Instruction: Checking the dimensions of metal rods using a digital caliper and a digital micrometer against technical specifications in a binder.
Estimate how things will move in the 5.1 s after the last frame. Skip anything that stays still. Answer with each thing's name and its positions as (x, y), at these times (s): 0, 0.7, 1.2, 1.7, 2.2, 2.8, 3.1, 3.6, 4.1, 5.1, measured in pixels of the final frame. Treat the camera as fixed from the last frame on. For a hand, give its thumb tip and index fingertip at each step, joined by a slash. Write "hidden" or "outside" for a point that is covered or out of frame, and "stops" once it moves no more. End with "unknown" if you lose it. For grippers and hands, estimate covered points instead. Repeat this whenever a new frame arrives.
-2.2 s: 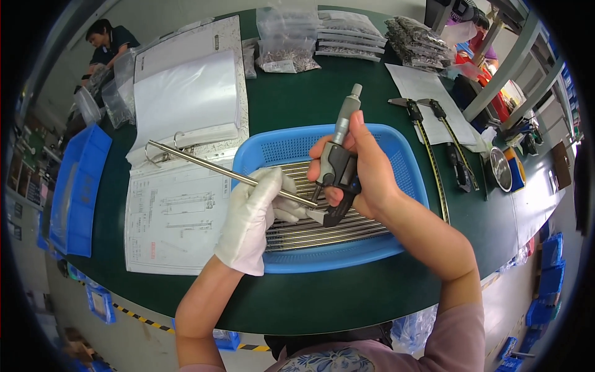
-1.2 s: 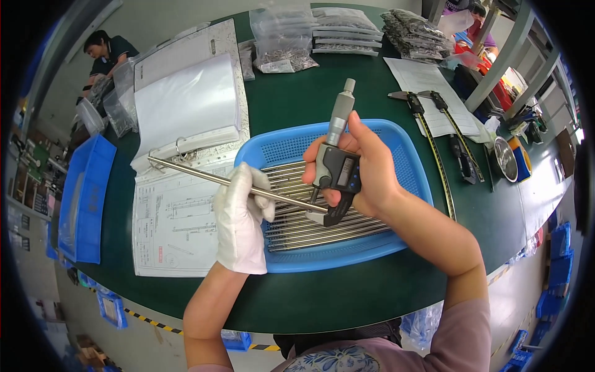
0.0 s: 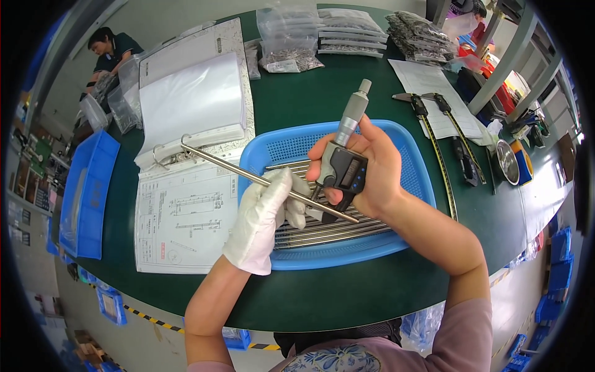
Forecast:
digital micrometer: (342, 161) (341, 160) (342, 160) (341, 161) (339, 161) (342, 161) (342, 161) (342, 162) (331, 161) (371, 136)
steel rod: (270, 184) (278, 190) (288, 195) (306, 203) (309, 206) (321, 211) (325, 212) (335, 217) (337, 222) (287, 159)
left hand: (283, 166)/(301, 194) (250, 161)/(275, 182) (251, 160)/(280, 183) (267, 169)/(295, 191) (243, 160)/(273, 184) (256, 164)/(284, 190) (252, 159)/(279, 189) (261, 164)/(290, 192) (288, 178)/(292, 195) (221, 153)/(249, 165)
right hand: (363, 111)/(315, 152) (360, 113)/(314, 154) (361, 108)/(316, 156) (361, 112)/(316, 153) (359, 111)/(312, 156) (360, 107)/(314, 154) (360, 106)/(316, 157) (363, 109)/(314, 152) (349, 112)/(305, 156) (392, 107)/(354, 114)

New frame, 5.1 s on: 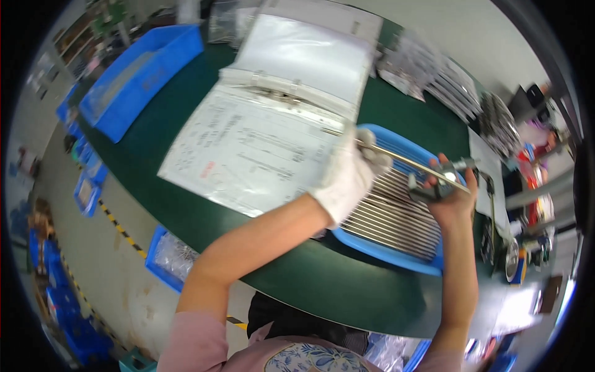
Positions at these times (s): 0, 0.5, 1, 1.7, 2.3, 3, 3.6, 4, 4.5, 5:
digital micrometer: (443, 179) (457, 176) (444, 178) (467, 176) (485, 261) (475, 264) stops
steel rod: (400, 158) (397, 168) (392, 161) (372, 165) (394, 179) (394, 199) (391, 163) (412, 216) (383, 215) (378, 209)
left hand: (344, 117)/(366, 142) (352, 118)/(370, 150) (369, 123)/(387, 156) (366, 115)/(368, 162) (412, 163)/(388, 191) (393, 180)/(397, 194) (375, 136)/(388, 154) (390, 215)/(399, 216) (363, 205)/(373, 186) (354, 187)/(357, 177)
right hand: (469, 168)/(441, 155) (478, 169)/(452, 154) (468, 164)/(443, 158) (483, 162)/(467, 154) (476, 263)/(479, 267) (465, 261)/(474, 264) stops

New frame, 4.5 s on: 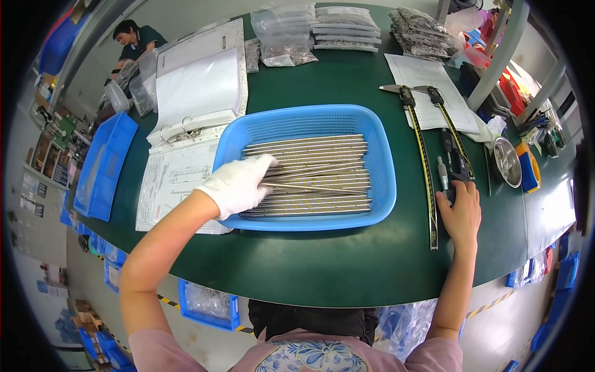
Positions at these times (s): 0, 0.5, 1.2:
steel rod: (293, 188) (295, 183) (295, 176)
left hand: (264, 188)/(270, 167) (257, 176)/(256, 167) (263, 192)/(258, 183)

